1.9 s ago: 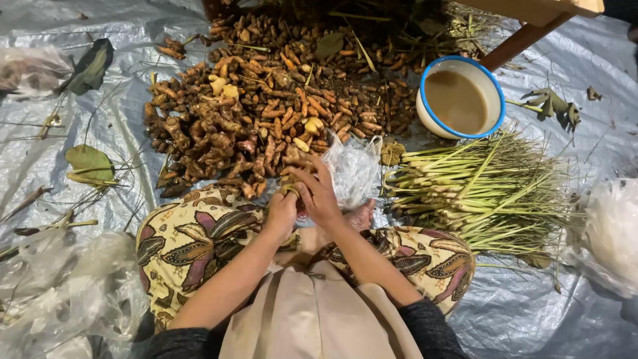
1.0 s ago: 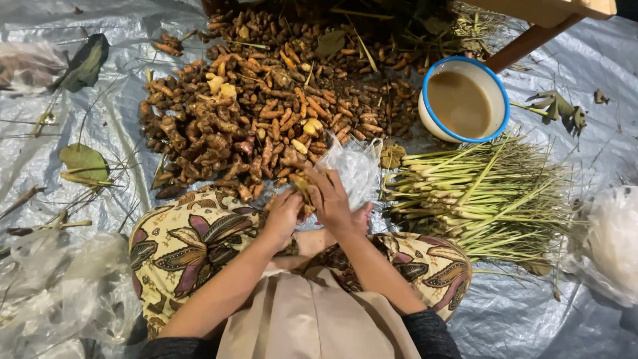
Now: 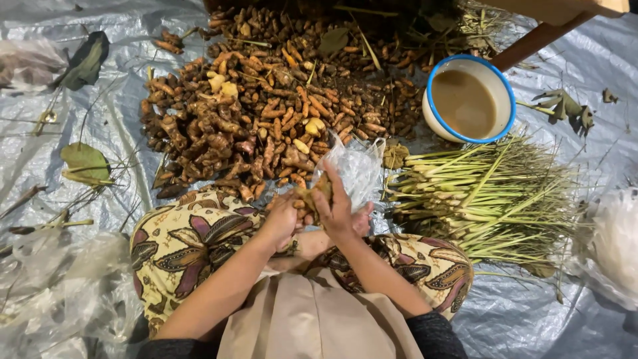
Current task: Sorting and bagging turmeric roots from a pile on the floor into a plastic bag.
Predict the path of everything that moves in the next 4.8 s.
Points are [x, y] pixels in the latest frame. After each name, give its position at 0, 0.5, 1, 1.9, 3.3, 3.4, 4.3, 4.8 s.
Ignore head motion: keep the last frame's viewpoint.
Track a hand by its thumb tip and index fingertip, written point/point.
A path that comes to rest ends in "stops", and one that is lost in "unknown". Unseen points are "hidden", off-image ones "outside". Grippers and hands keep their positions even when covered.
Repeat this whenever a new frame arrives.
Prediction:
stained yellow-brown wiping rag: [321, 192] [327, 194] [349, 189] [317, 193] [312, 203] [312, 203] [315, 200] [316, 193]
long curved turmeric root: [305, 202] [299, 183] [302, 192] [307, 208] [305, 216] [311, 216] [297, 177] [299, 187]
left hand: [303, 189]/[306, 202] [297, 185]/[294, 180] [293, 187]/[293, 169] [299, 192]/[300, 173] [301, 200]/[305, 225] [308, 202]/[310, 229] [309, 182]/[299, 182] [306, 199]/[316, 201]
right hand: [312, 189]/[325, 158] [340, 177]/[331, 180] [375, 176]/[347, 166] [331, 181]/[324, 170] [318, 193]/[307, 181] [322, 188]/[312, 187] [321, 192]/[316, 185] [310, 192]/[304, 192]

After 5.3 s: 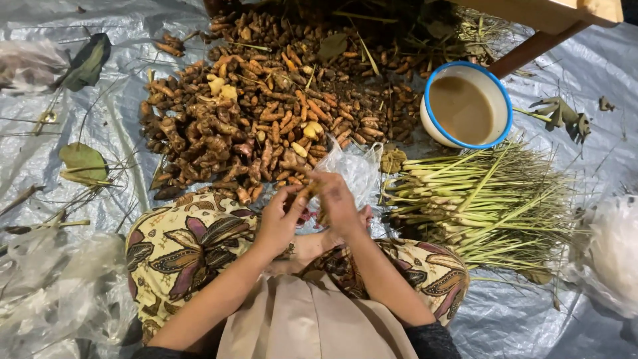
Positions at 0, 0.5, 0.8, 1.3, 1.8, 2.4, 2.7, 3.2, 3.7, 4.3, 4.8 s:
stained yellow-brown wiping rag: [313, 187] [330, 196] [333, 194] [338, 189] [329, 203] [306, 200] [316, 212] [358, 189] hidden hidden [307, 184]
long curved turmeric root: [297, 198] [313, 199] [310, 201] [305, 205] [319, 208] [299, 186] [322, 176] [351, 164] [356, 168] [357, 171] [365, 176]
left hand: [302, 198]/[303, 190] [309, 202]/[309, 204] [305, 204]/[306, 211] [296, 194]/[304, 212] [317, 213]/[315, 217] [296, 198]/[307, 206] [309, 211]/[306, 213] [278, 172]/[279, 171] [267, 168]/[262, 163] [266, 165]/[256, 159] [298, 195]/[303, 212]
right hand: [321, 182]/[319, 193] [327, 171]/[317, 184] [308, 190]/[308, 195] [358, 171]/[330, 172] [327, 181]/[319, 198] [304, 207]/[305, 179] [315, 187]/[322, 206] [356, 169]/[362, 170] [350, 186]/[351, 176] [346, 179]/[358, 173] [307, 194]/[309, 167]

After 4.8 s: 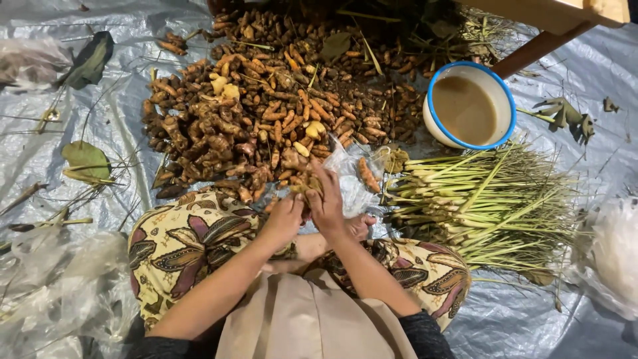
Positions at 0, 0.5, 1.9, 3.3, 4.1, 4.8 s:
stained yellow-brown wiping rag: [311, 183] [324, 186] [321, 183] [321, 196] [300, 200] [335, 197]
knobbly turmeric root: [297, 196] [317, 202] [303, 192] [314, 206] [297, 179] [321, 201]
left hand: [301, 194]/[306, 211] [315, 210]/[310, 210] [309, 196]/[299, 207] [310, 197]/[305, 228] [292, 183]/[299, 190] [330, 224]/[318, 194]
right hand: [311, 193]/[313, 166] [327, 168]/[322, 185] [320, 187]/[318, 204] [331, 169]/[323, 189] [304, 199]/[299, 193] [343, 174]/[331, 184]

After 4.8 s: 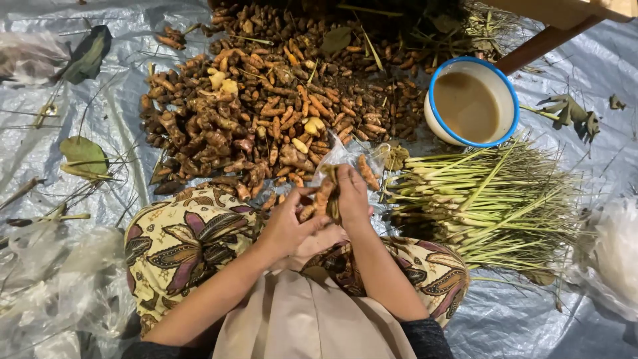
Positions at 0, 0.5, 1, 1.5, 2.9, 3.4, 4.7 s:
stained yellow-brown wiping rag: [333, 194] [321, 204] [298, 193] [319, 193] [317, 191] hidden [392, 159]
knobbly turmeric root: [319, 198] [299, 196] [290, 203] [300, 205] [306, 202] hidden [356, 177]
left hand: [328, 221]/[315, 191] [306, 205]/[299, 190] [277, 190]/[289, 177] [283, 184]/[289, 168] [295, 195]/[303, 175] [292, 197]/[287, 171] [255, 174]/[252, 162]
right hand: [341, 172]/[329, 181] [315, 177]/[317, 196] [295, 194]/[299, 176] [330, 175]/[321, 190] [329, 180]/[322, 200] [297, 188]/[302, 198] [379, 158]/[381, 163]

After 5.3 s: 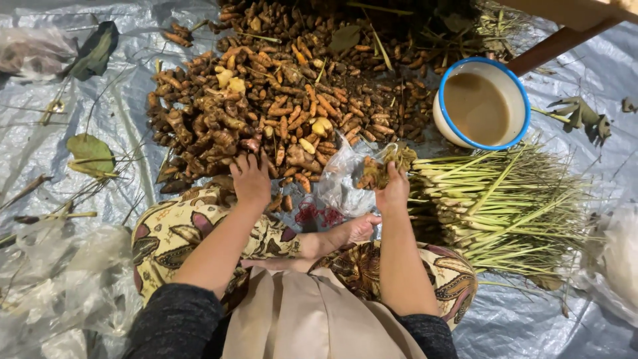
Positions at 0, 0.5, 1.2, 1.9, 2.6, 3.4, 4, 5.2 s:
stained yellow-brown wiping rag: [393, 162] [367, 170] [308, 181] [307, 193] [312, 190] [311, 195] [305, 200] hidden
plump orange turmeric root: hidden hidden [296, 196] [289, 186] [306, 209] [287, 199] [296, 207] [305, 198]
left hand: [260, 186]/[262, 157] [279, 163]/[269, 160] [312, 204]/[304, 216] [293, 190]/[294, 183] [292, 199]/[294, 194] [305, 197]/[296, 191] [298, 208]/[299, 206] [300, 200]/[311, 186]
right hand: [393, 162]/[393, 161] [384, 163]/[378, 160] [317, 182]/[318, 165] [301, 198]/[304, 193] [320, 183]/[312, 188] [313, 189]/[313, 198] [305, 194]/[306, 194] [310, 199]/[310, 181]

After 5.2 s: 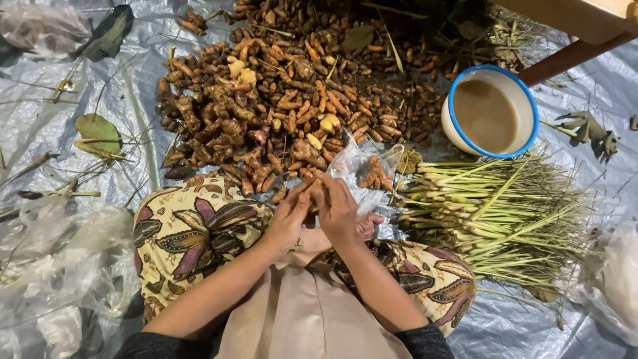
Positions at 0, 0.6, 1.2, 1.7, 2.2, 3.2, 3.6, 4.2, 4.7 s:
stained yellow-brown wiping rag: hidden [315, 185] [308, 192] [300, 197] [343, 188] [389, 165] [367, 166] [294, 180] [329, 185]
plump orange turmeric root: [310, 189] [312, 198] [302, 197] [319, 182] [331, 171] hidden hidden [376, 167] [376, 167]
small turmeric root: hidden hidden hidden hidden hidden [291, 195] [293, 185] [298, 189] [312, 187]
left hand: [305, 191]/[316, 179] [316, 217]/[313, 195] [300, 187]/[299, 179] [316, 202]/[319, 211] [303, 179]/[294, 159] [281, 194]/[277, 192] [299, 184]/[291, 181] [304, 188]/[300, 208] [313, 193]/[313, 191]
right hand: [315, 191]/[317, 173] [319, 181]/[317, 173] [311, 187]/[307, 165] [315, 188]/[309, 199] [347, 171]/[347, 173] [401, 166]/[402, 162] [382, 162]/[376, 160] [306, 183]/[302, 174] [337, 180]/[328, 177]

